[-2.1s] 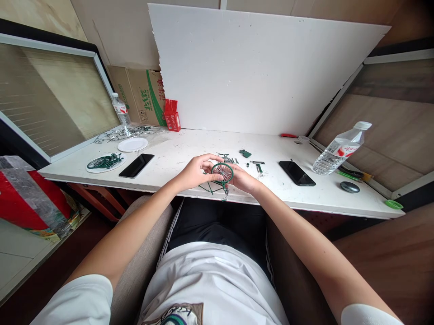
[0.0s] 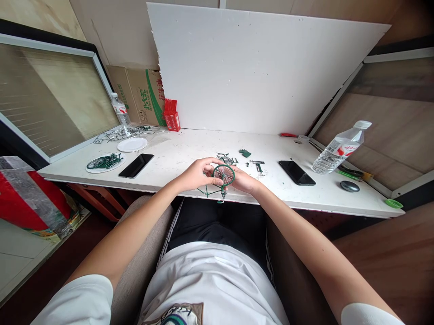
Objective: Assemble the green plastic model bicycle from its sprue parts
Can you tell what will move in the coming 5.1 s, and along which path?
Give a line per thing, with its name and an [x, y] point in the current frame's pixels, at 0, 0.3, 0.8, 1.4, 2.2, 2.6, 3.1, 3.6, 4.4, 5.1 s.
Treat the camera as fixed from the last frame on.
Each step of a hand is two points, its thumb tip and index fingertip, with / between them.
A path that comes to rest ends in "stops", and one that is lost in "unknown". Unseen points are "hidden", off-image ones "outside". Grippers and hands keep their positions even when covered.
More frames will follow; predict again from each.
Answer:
left hand: [225, 184]/[225, 166] [224, 182]/[224, 163] [223, 182]/[223, 164] [224, 185]/[226, 166] [224, 186]/[226, 167] [224, 185]/[225, 167] [225, 188]/[227, 166] [223, 184]/[226, 163] [227, 177]/[224, 156] [230, 177]/[223, 149]
right hand: [219, 176]/[219, 180] [222, 172]/[220, 176] [221, 175]/[220, 176] [218, 176]/[220, 182] [219, 176]/[220, 183] [223, 177]/[220, 180] [222, 177]/[223, 185] [222, 174]/[225, 185] [220, 166]/[222, 170] [222, 162]/[221, 165]

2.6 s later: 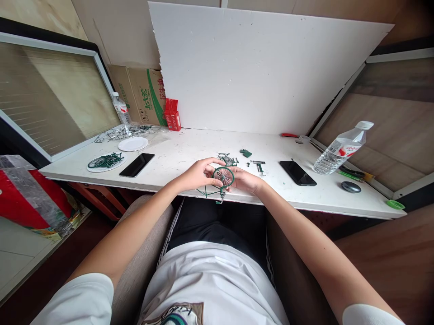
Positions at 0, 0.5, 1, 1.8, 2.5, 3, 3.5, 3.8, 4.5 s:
green model bicycle frame with wheel: [220, 183] [222, 185] [220, 182] [221, 179] [223, 179] [221, 178] [215, 166] [209, 160] [199, 163]
left hand: [224, 185]/[226, 166] [225, 188]/[228, 166] [224, 184]/[226, 163] [228, 177]/[225, 156] [231, 177]/[224, 149] [230, 176]/[222, 145] [223, 164]/[219, 154] [211, 154]/[209, 153] [202, 154]/[200, 156]
right hand: [224, 176]/[221, 180] [222, 177]/[223, 185] [223, 173]/[226, 184] [221, 166]/[223, 170] [223, 162]/[222, 165] [222, 160]/[227, 168] [231, 149]/[230, 157] [232, 150]/[231, 154] [237, 161]/[233, 155]

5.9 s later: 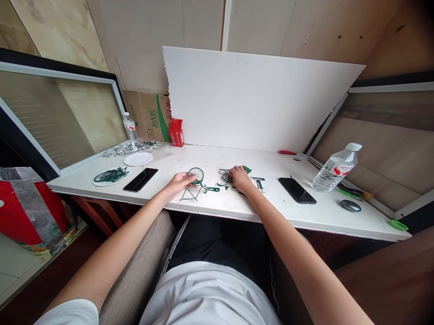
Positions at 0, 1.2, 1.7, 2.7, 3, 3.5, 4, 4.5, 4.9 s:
green model bicycle frame with wheel: [195, 184] [197, 184] [201, 180] [206, 183] [207, 183] [208, 184] stops
left hand: [197, 177]/[196, 178] [200, 178]/[198, 179] [203, 173]/[201, 175] [207, 175]/[206, 177] [209, 176]/[207, 177] [210, 177]/[208, 178] [209, 178]/[207, 180] stops
right hand: [231, 173]/[229, 176] [229, 175]/[229, 178] [231, 175]/[228, 178] [232, 185]/[226, 176] [232, 188]/[226, 186] [226, 182]/[221, 180] [212, 181]/[209, 181] stops

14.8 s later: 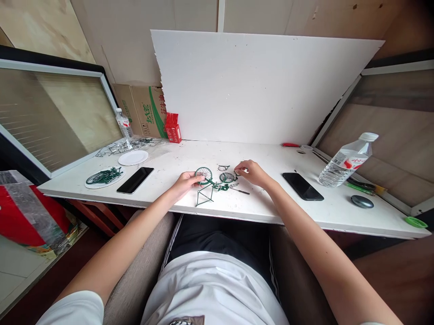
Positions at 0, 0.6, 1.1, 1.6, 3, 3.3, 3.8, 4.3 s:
right hand: [237, 170]/[235, 173] [231, 177]/[232, 180] [236, 167]/[237, 171] [230, 175]/[229, 175] [228, 179]/[228, 167] [228, 174]/[230, 174] [237, 168]/[237, 165] [231, 179]/[229, 180]

